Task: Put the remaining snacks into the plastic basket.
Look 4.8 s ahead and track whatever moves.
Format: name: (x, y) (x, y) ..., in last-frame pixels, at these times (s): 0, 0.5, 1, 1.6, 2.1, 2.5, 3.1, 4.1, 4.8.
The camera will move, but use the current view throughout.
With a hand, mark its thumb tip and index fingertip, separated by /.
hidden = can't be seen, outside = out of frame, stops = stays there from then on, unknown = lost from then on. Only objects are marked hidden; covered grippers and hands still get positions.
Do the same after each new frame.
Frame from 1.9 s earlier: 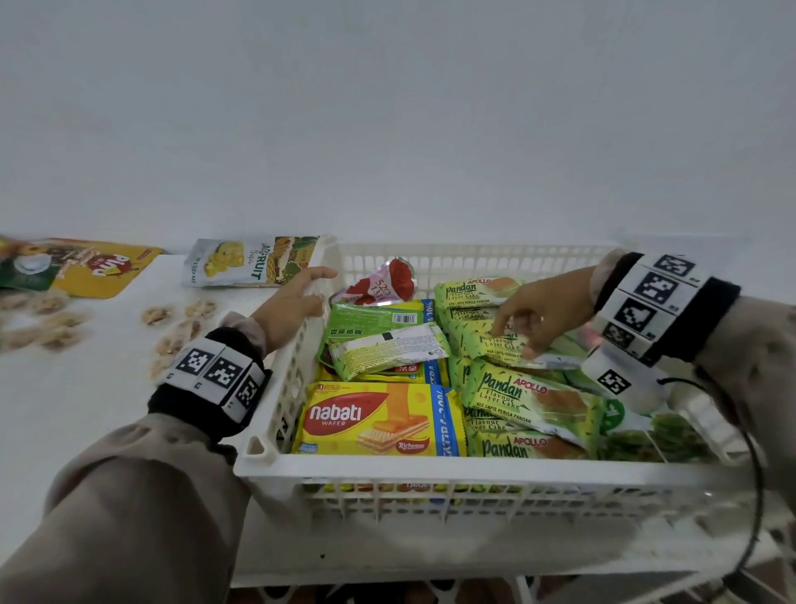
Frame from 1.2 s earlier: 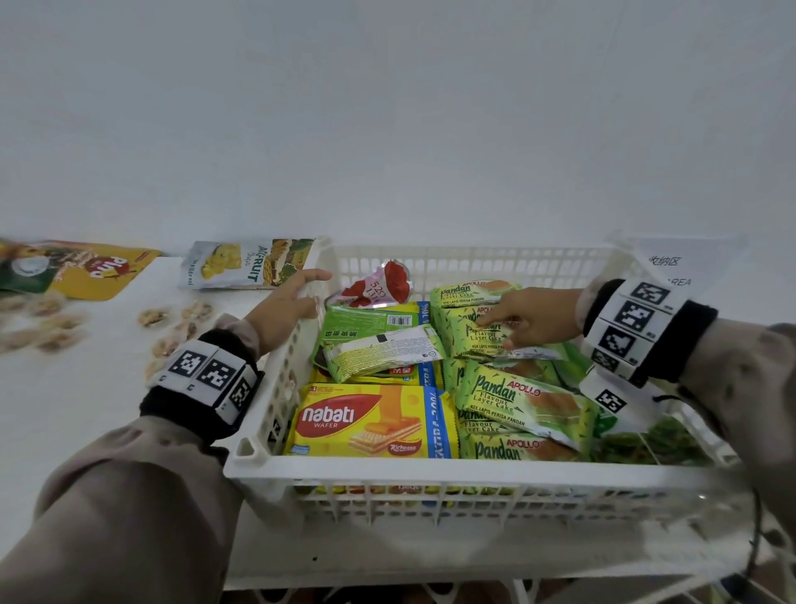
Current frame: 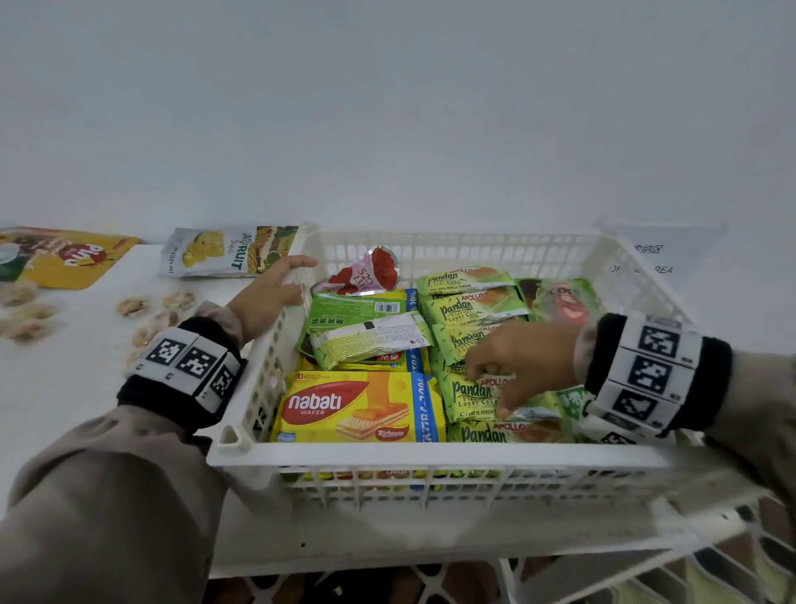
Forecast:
green Pandan cake packet: (372, 340) (372, 340) (377, 338) (467, 292) (498, 350) (513, 424) (501, 428) (510, 425) (510, 425)
green vegetable snack pouch: (356, 311) (356, 311) (356, 311) (356, 311) (356, 311) (356, 311) (356, 311) (385, 275) (579, 281)
right hand: (487, 410)/(467, 375) (485, 409)/(450, 338) (422, 351)/(381, 311) (497, 289)/(487, 295) (508, 334)/(504, 333) (527, 419)/(519, 413) (517, 444)/(445, 422) (404, 241)/(401, 245) (607, 254)/(609, 243)

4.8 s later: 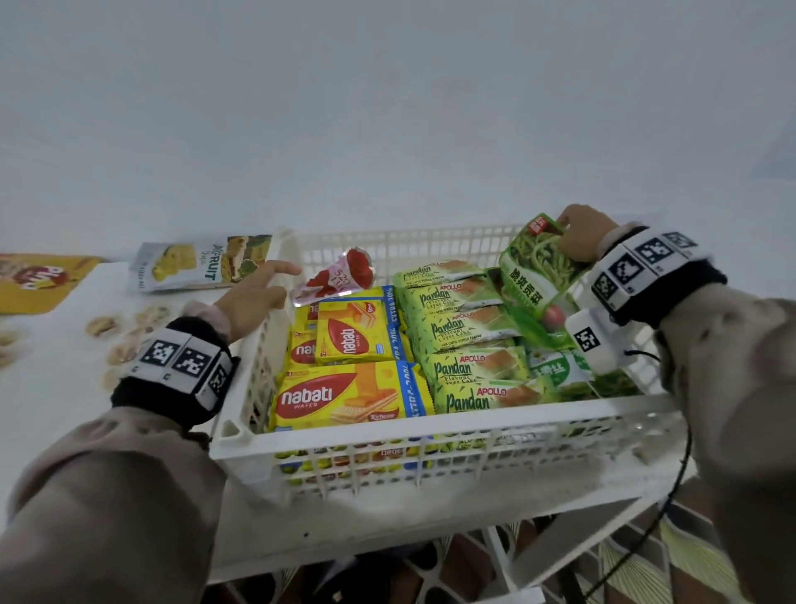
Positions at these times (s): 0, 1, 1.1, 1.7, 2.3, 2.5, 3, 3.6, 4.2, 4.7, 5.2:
green vegetable snack pouch: (541, 264) (527, 292) stops
pink bouquet-shaped snack packet: (338, 276) (338, 276) (338, 276) (334, 285) (360, 303) (365, 325) stops
yellow Nabati wafer packet: (358, 328) (358, 328) (358, 328) (358, 328) (358, 328) (358, 328) (348, 336) (338, 312) (342, 330) (337, 340) (337, 340)
left hand: (284, 293)/(305, 274) (281, 293)/(303, 272) (281, 292)/(304, 272) (282, 298)/(302, 273) (283, 298)/(304, 273) (280, 300)/(302, 273) (281, 299)/(302, 273) (282, 294)/(303, 267) (279, 277)/(300, 267) (285, 279)/(302, 273) (400, 294)/(407, 265)
right hand: (564, 238)/(565, 229) (514, 289)/(510, 260) (505, 251)/(496, 226) (340, 269)/(323, 268) (341, 282)/(341, 292) (337, 314)/(311, 315) (343, 324)/(321, 319) (344, 285)/(335, 279) (352, 313)/(349, 307) (350, 292)/(336, 279) (563, 226)/(553, 208)

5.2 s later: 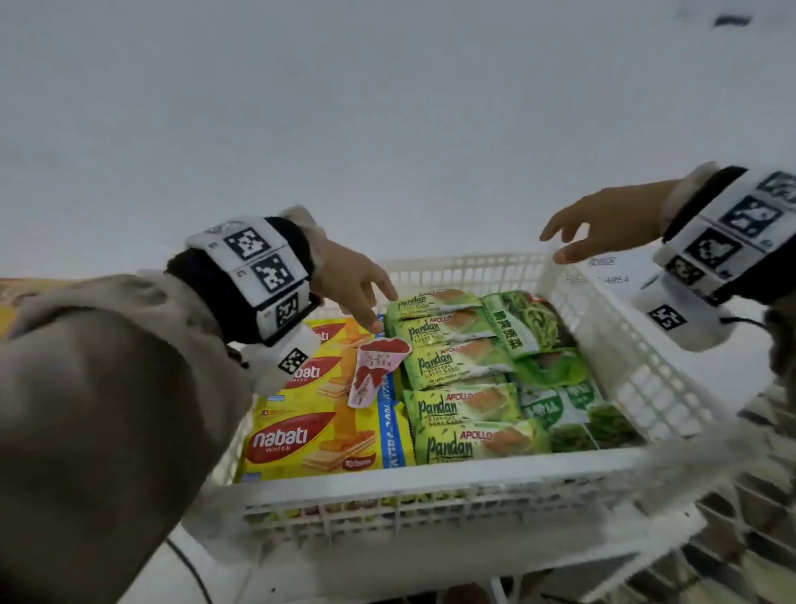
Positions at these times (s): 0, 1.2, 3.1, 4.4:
pink bouquet-shaped snack packet: (376, 367) (559, 388) hidden hidden
left hand: (382, 329)/(392, 297) (544, 359)/(556, 344) unknown
right hand: (551, 260)/(542, 241) (595, 310)/(592, 283) unknown

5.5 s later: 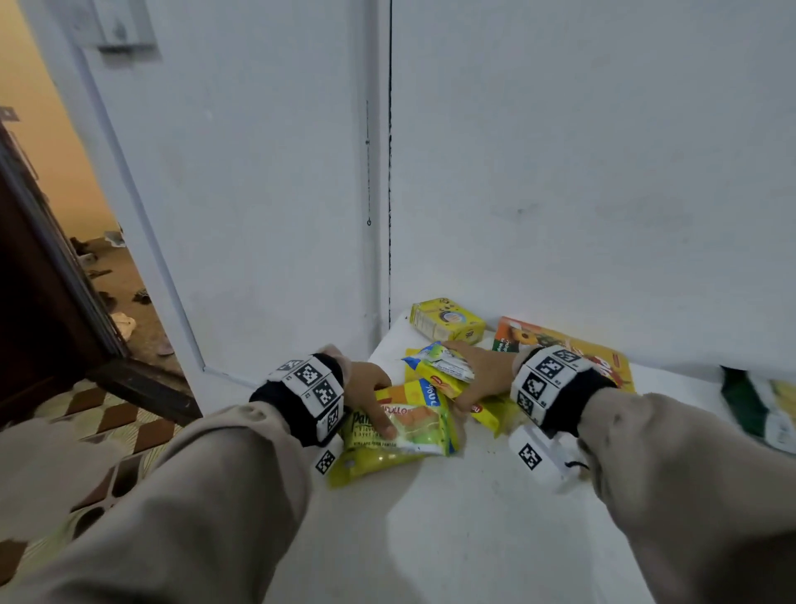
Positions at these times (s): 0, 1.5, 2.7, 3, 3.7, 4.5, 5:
green Pandan cake packet: (400, 428) (405, 399) (542, 409) outside hidden hidden hidden
yellow Nabati wafer packet: (392, 451) (400, 432) (529, 443) (783, 529) hidden outside hidden
yellow Nabati wafer packet: hidden (428, 362) (567, 333) outside hidden outside outside
yellow Nabati wafer packet: (463, 389) (442, 345) (776, 378) outside hidden hidden hidden
small yellow box: (446, 321) (424, 309) (672, 333) outside outside outside hidden
green and silver snack packet: (450, 364) (433, 312) (769, 322) outside hidden hidden hidden
left hand: (393, 432)/(391, 412) (396, 407)/(408, 397) (531, 437)/(534, 394) outside/(760, 436) unknown
right hand: (457, 412)/(445, 344) (413, 332)/(448, 304) (726, 383)/(761, 286) outside unknown

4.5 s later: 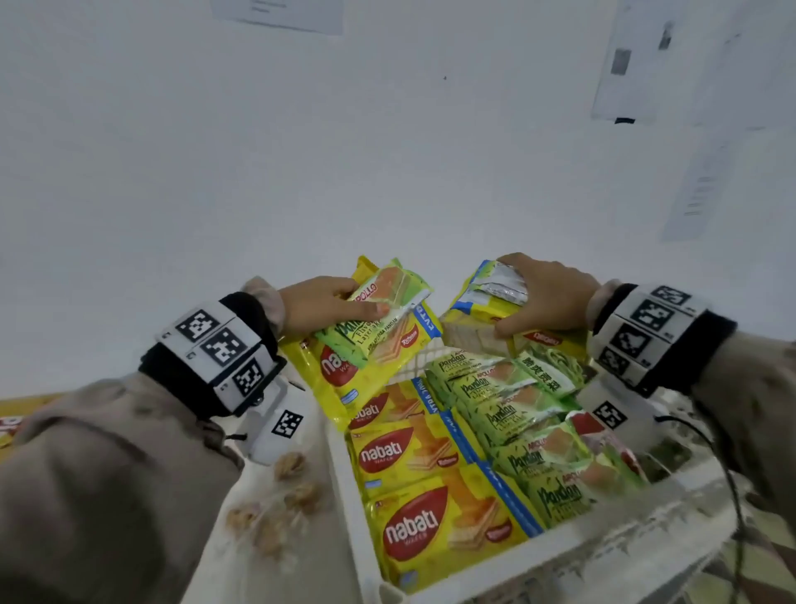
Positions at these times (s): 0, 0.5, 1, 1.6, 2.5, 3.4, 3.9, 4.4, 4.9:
green Pandan cake packet: (377, 308) (534, 352) (587, 388) (641, 467) stops
yellow Nabati wafer packet: (364, 356) (474, 398) (548, 436) (533, 429) stops
yellow Nabati wafer packet: (366, 273) (498, 317) (536, 366) (539, 392) stops
yellow Nabati wafer packet: (516, 320) (629, 317) (643, 348) (635, 372) (618, 346) (422, 411) (428, 413) (415, 401) (414, 403)
small yellow box: (473, 333) (542, 355) (599, 374) hidden hidden hidden hidden hidden hidden
green and silver snack packet: (501, 284) (653, 290) (652, 322) (639, 340) (677, 428) stops
left hand: (398, 311)/(377, 305) (495, 356)/(463, 341) (563, 385)/(516, 362) (386, 356)/(344, 347) (333, 400)/(329, 357) (338, 395)/(323, 354) stops
right hand: (483, 337)/(493, 265) (556, 345)/(509, 290) (560, 366)/(545, 305) (575, 367)/(550, 310) (562, 323)/(563, 312) (387, 419)/(363, 390) (423, 418)/(400, 401) (405, 434)/(404, 387) (419, 412)/(397, 397)

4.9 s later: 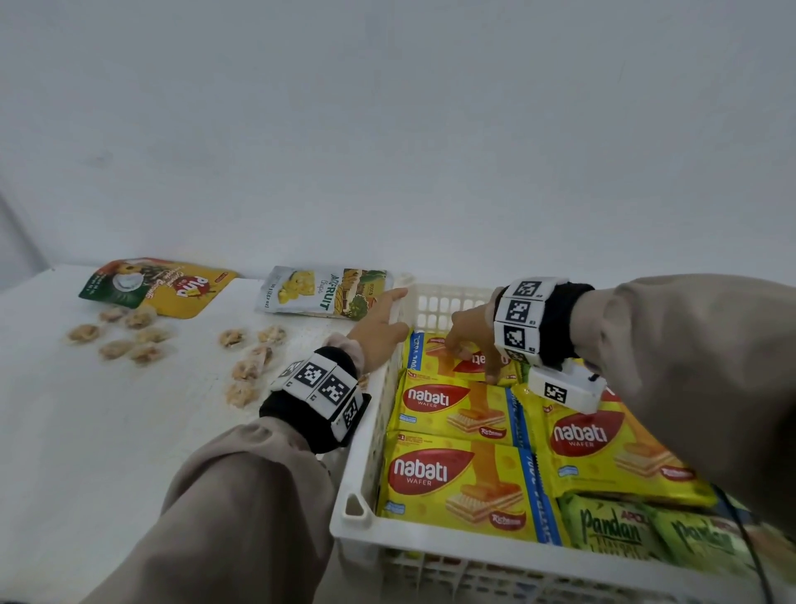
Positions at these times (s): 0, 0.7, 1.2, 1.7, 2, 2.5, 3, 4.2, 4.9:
yellow Nabati wafer packet: (609, 445) (617, 444) (474, 328) (455, 354) (452, 350) stops
yellow Nabati wafer packet: (613, 396) (613, 396) (613, 396) (613, 396) (613, 396) (597, 415) (620, 449) (459, 404) (472, 409)
yellow Nabati wafer packet: (460, 357) (470, 376) (470, 376) (470, 376) (470, 376) (470, 376) (470, 376) hidden hidden
left hand: (404, 329)/(407, 287) (403, 330)/(408, 289) (405, 335)/(395, 284) (403, 331)/(396, 283) (401, 330)/(399, 287) (400, 331)/(397, 288) (401, 332)/(398, 289) (402, 333)/(404, 290) (502, 254)/(485, 233)
right hand: (486, 377)/(467, 355) (578, 405)/(552, 397) (438, 298)/(418, 299) (500, 385)/(462, 338) (479, 383)/(453, 333) (558, 408)/(510, 381) (575, 411)/(554, 398) (493, 421)/(532, 410) (631, 293)/(593, 252)

